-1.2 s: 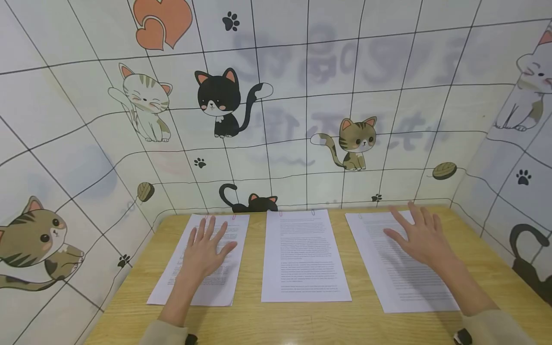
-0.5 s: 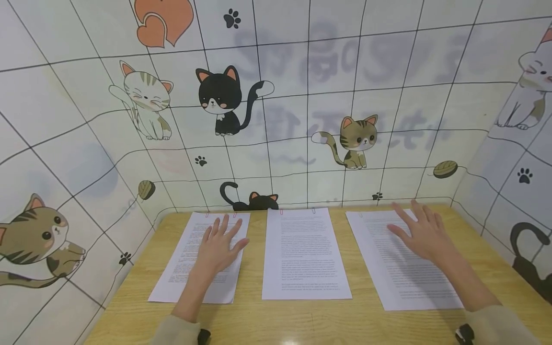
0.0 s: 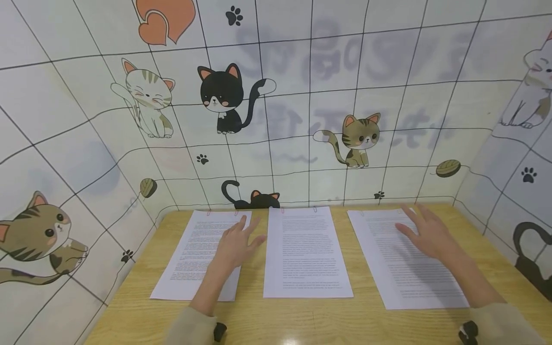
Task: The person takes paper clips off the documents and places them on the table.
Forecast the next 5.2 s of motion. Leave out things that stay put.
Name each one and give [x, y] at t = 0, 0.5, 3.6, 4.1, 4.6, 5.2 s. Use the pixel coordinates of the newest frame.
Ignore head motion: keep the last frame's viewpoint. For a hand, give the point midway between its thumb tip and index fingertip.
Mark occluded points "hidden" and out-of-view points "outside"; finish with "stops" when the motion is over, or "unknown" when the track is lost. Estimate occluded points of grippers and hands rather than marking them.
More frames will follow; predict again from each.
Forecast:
yellow paper clip: hidden hidden hidden hidden [396, 202] [406, 186]
left hand: [265, 228] [288, 226] [366, 251] [366, 251] [365, 250] [365, 244]
right hand: [403, 213] [414, 216] unknown

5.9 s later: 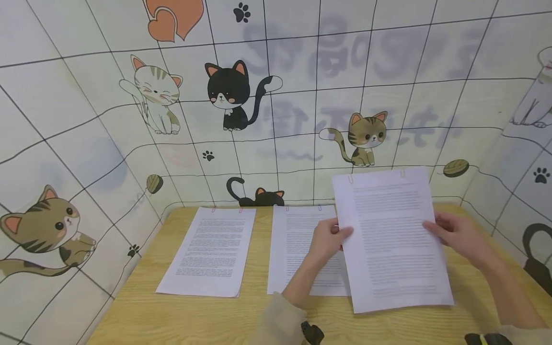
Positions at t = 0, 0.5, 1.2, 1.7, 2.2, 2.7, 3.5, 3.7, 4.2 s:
stack of printed white pages: [392, 238] [379, 237] [348, 240] [324, 244] [314, 246] [314, 255] [312, 262] stops
yellow paper clip: [403, 172] [396, 171] [374, 175] [350, 181] [346, 184] [356, 202] [360, 208] [361, 208] [373, 201]
yellow paper clip: [351, 179] [343, 175] [314, 177] [295, 184] [284, 188] [294, 198] [296, 204] stops
left hand: [356, 228] [341, 226] [313, 230] [291, 235] [281, 237] stops
right hand: [426, 221] [414, 219] [383, 228] [358, 234] [355, 225] [368, 205] [371, 209] [371, 209] [384, 202]

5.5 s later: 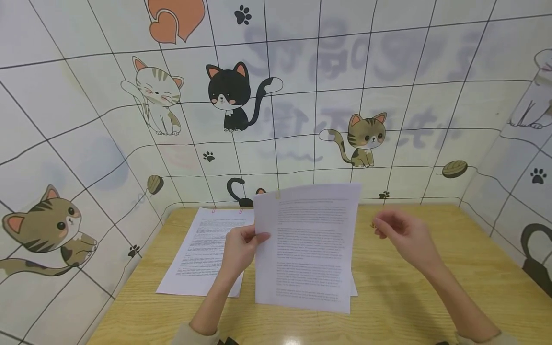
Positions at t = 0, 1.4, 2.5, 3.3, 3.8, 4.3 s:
yellow paper clip: [374, 225] [366, 273] hidden hidden hidden hidden
right hand: [378, 222] [368, 270] [367, 269] [370, 240] [379, 215] [367, 207]

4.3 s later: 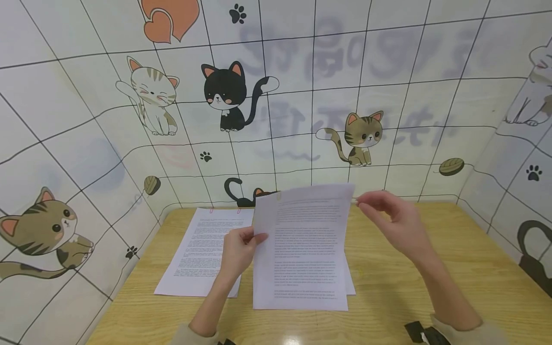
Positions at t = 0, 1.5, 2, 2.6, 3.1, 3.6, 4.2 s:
stack of printed white pages: [301, 247] [295, 266] [295, 268] [295, 262] [298, 257] [299, 254] [299, 250]
yellow paper clip: [279, 196] [308, 215] [310, 216] [319, 208] [329, 210] [343, 215] [362, 227]
right hand: [363, 206] [315, 215] [316, 216] [328, 208] [334, 211] [349, 216] [366, 226]

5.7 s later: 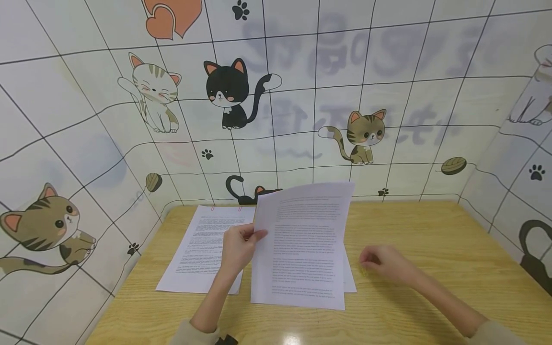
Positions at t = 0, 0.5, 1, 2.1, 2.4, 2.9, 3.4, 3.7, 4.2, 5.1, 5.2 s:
stack of printed white pages: [300, 245] [301, 246] [301, 246] [302, 242] [303, 239] [309, 237] [320, 230] [328, 229] [351, 229] [385, 228] [388, 228]
right hand: [364, 266] [359, 267] [361, 261] [352, 233] [346, 237] [352, 235] [364, 229] [373, 226] [394, 217] [425, 214] [428, 214]

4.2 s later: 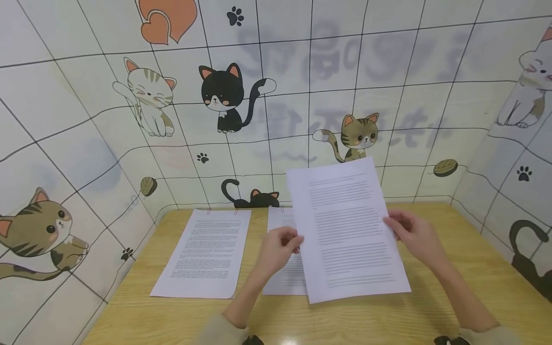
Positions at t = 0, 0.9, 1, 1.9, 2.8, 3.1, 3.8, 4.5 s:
stack of printed white pages: [346, 231] [379, 229] [382, 229] [402, 242] [407, 247] stops
left hand: [306, 240] [343, 233] [346, 232] [363, 242] [369, 252] [368, 246] [362, 243] [350, 239]
right hand: [388, 219] [418, 215] [420, 215] [436, 223] [442, 233] unknown

